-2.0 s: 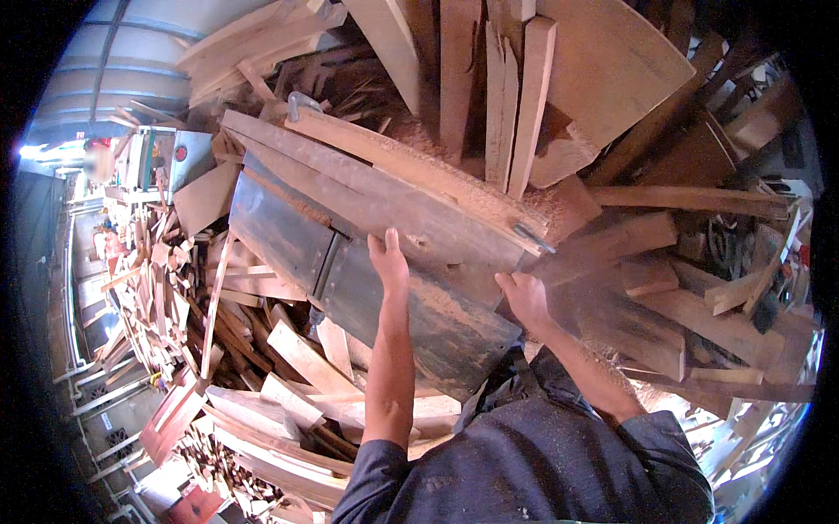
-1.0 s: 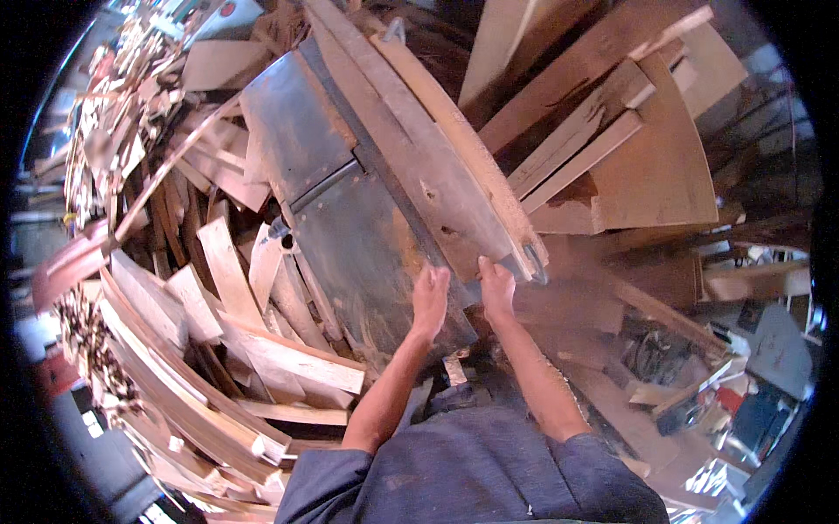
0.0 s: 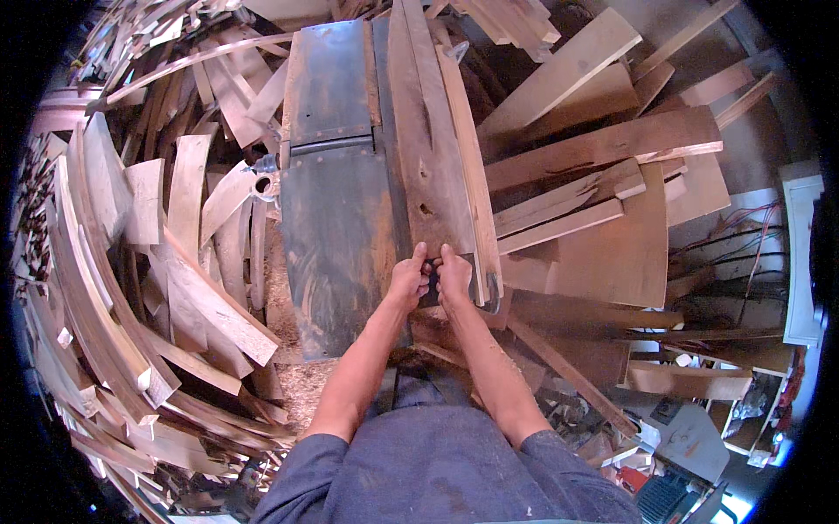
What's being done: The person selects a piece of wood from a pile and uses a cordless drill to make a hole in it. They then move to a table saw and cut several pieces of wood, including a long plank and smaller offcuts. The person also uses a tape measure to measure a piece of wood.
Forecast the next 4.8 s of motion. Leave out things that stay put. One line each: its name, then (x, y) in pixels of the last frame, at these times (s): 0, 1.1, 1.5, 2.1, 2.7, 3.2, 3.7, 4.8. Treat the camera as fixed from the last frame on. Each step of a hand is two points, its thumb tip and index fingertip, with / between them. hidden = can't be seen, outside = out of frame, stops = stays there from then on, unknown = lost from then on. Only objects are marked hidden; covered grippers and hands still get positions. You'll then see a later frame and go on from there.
long straight wooden plank: (437, 111) (439, 109) (437, 103) (435, 97) (433, 91) (433, 89) (432, 85) (422, 40)
tapered wooden offcut with knot hole: (410, 118) (412, 113) (411, 108) (411, 101) (408, 95) (408, 92) (407, 88) (389, 49)
left hand: (422, 243)/(427, 264) (424, 232)/(423, 255) (422, 223)/(422, 245) (420, 210)/(421, 235) (418, 199)/(418, 222) (416, 188)/(416, 212) (414, 176)/(413, 200) (391, 111)/(388, 129)
right hand: (445, 246)/(434, 264) (475, 236)/(468, 213) (474, 227)/(466, 203) (472, 215)/(465, 192) (470, 205)/(462, 181) (467, 196)/(461, 172) (465, 185)/(458, 160) (459, 106)/(451, 89)

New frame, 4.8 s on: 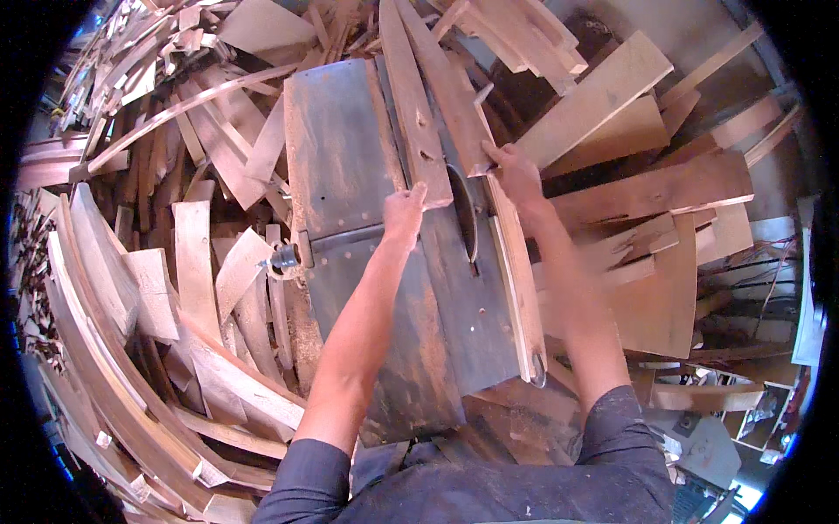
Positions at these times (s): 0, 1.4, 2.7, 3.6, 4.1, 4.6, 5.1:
long straight wooden plank: (448, 89) (529, 271) (312, 330) (290, 513) outside outside outside
left hand: (422, 183)/(420, 204) (490, 279)/(503, 278) (337, 449)/(380, 416) outside/(306, 510) outside outside outside
right hand: (496, 171)/(487, 151) (562, 468)/(569, 425) (530, 437)/(514, 439) (493, 415)/(489, 405) (387, 480)/(396, 473) outside (392, 493)/(395, 482)

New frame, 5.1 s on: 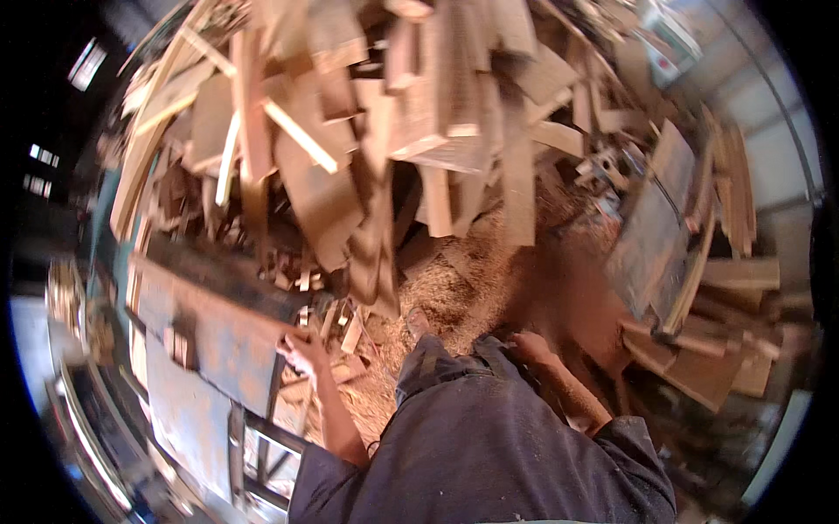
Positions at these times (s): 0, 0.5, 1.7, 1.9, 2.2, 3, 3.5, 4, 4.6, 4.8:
long straight wooden plank: (210, 299) (223, 321) (255, 302) (283, 294) (339, 291) (337, 245) (597, 201) (642, 358) (625, 311) (632, 297)
left hand: (312, 333)/(294, 334) (301, 358)/(285, 356) (370, 341)/(347, 326) (391, 343)/(381, 320) (283, 337)/(310, 310) (279, 254)/(331, 219) (676, 236)/(674, 220) (640, 368)/(664, 349) (593, 337)/(622, 344) (618, 299)/(640, 310)
right hand: (505, 350)/(512, 346) (534, 401)/(534, 400) (421, 322)/(416, 322) (424, 331)/(421, 315) (515, 336)/(512, 300) (569, 355)/(567, 345) (620, 444)/(636, 445) (652, 515)/outside (519, 464)/(549, 463) (542, 432)/(567, 435)

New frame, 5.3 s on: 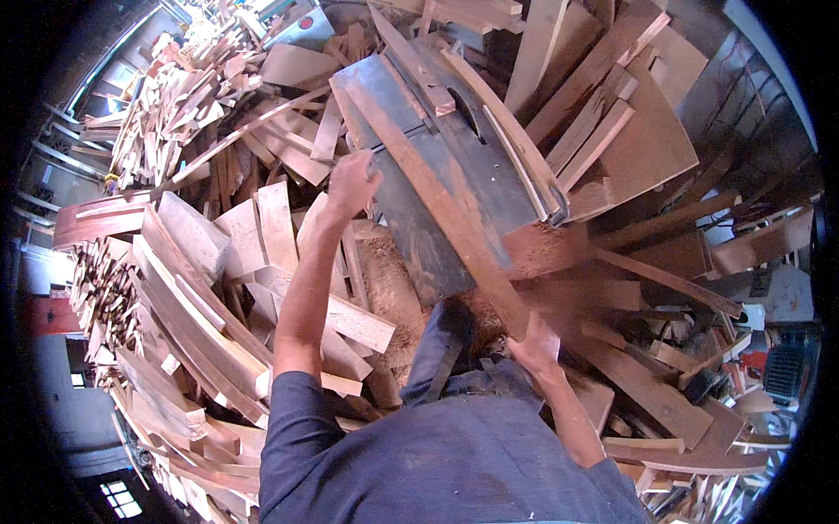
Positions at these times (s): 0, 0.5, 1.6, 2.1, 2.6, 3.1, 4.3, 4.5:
long straight wooden plank: (443, 210) (409, 176) (454, 197) stops
tapered wooden offcut with knot hole: (414, 65) (414, 65) (390, 65) (368, 127) (313, 303) (295, 443) outside outside
left hand: (377, 173)/(373, 157) (384, 81)/(369, 77) (381, 52)/(383, 57) (281, 119)/(344, 80) (272, 323)/(312, 270) (303, 454)/(314, 418) outside outside
right hand: (511, 340)/(532, 314) (513, 360)/(532, 336) (564, 338)/(575, 328) (568, 310)/(575, 300) (550, 335)/(555, 312) (500, 394)/(498, 373) (414, 520)/(402, 512) (446, 469)/(440, 457)

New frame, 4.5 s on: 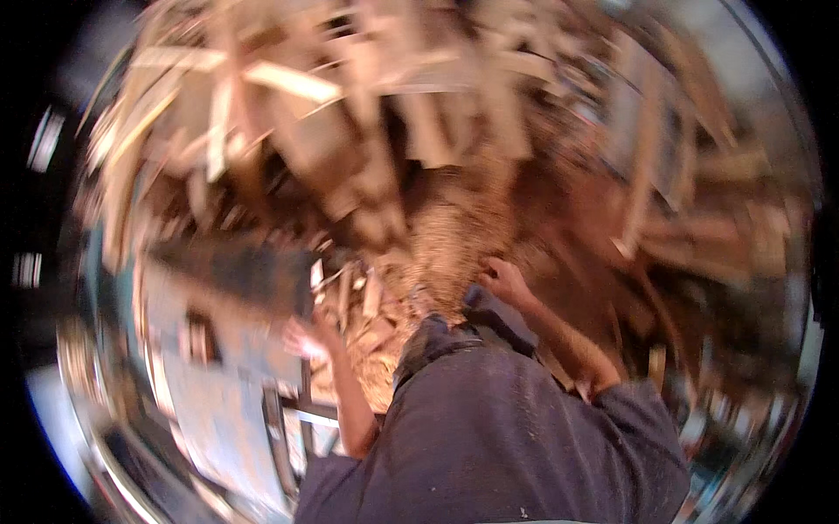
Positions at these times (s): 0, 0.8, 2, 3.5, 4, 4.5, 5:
long straight wooden plank: (645, 151) (640, 154) (642, 144) (560, 155) (556, 158) (553, 167) (582, 156)
left hand: (313, 308)/(289, 316) (522, 150)/(514, 133) (636, 133)/(629, 134) (543, 79)/(526, 77) (533, 73)/(532, 85) (550, 70)/(553, 88) (607, 133)/(598, 144)
right hand: (481, 278)/(484, 263) (603, 252)/(626, 254) (620, 251)/(633, 258) (665, 234)/(667, 235) (615, 262)/(610, 262) (589, 238)/(586, 236) (596, 271)/(593, 270)

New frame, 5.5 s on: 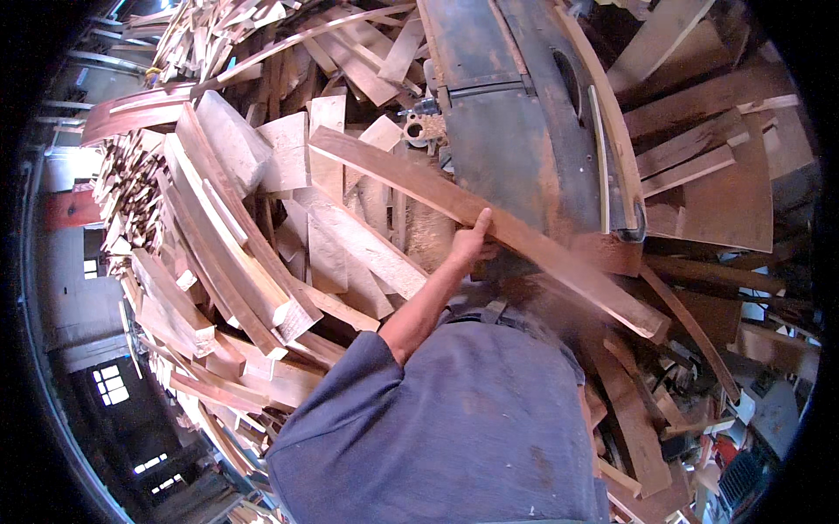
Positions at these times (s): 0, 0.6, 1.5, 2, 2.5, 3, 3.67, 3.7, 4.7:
long straight wooden plank: (488, 220) (496, 231) (446, 208) (493, 238) (508, 250) (513, 246) (524, 252) stops
yellow tape measure: hidden (623, 355) (597, 314) (639, 340) (624, 345) (628, 340) (643, 353) (643, 354) (652, 375)
left hand: (487, 212)/(491, 230) (578, 308)/(568, 321) (415, 173)/(420, 170) (316, 141)/(314, 139) (323, 128)/(315, 133) (343, 127)/(348, 141) (356, 131)/(357, 138) (361, 130)/(362, 137) (359, 132)/(376, 139)
right hand: (567, 382)/(572, 372) (627, 373)/(634, 354) (602, 334)/(610, 307) (627, 348)/(641, 329) (615, 346)/(630, 330) (617, 347)/(625, 332) (634, 355)/(639, 350) (634, 356)/(639, 351) (632, 341)/(637, 353)

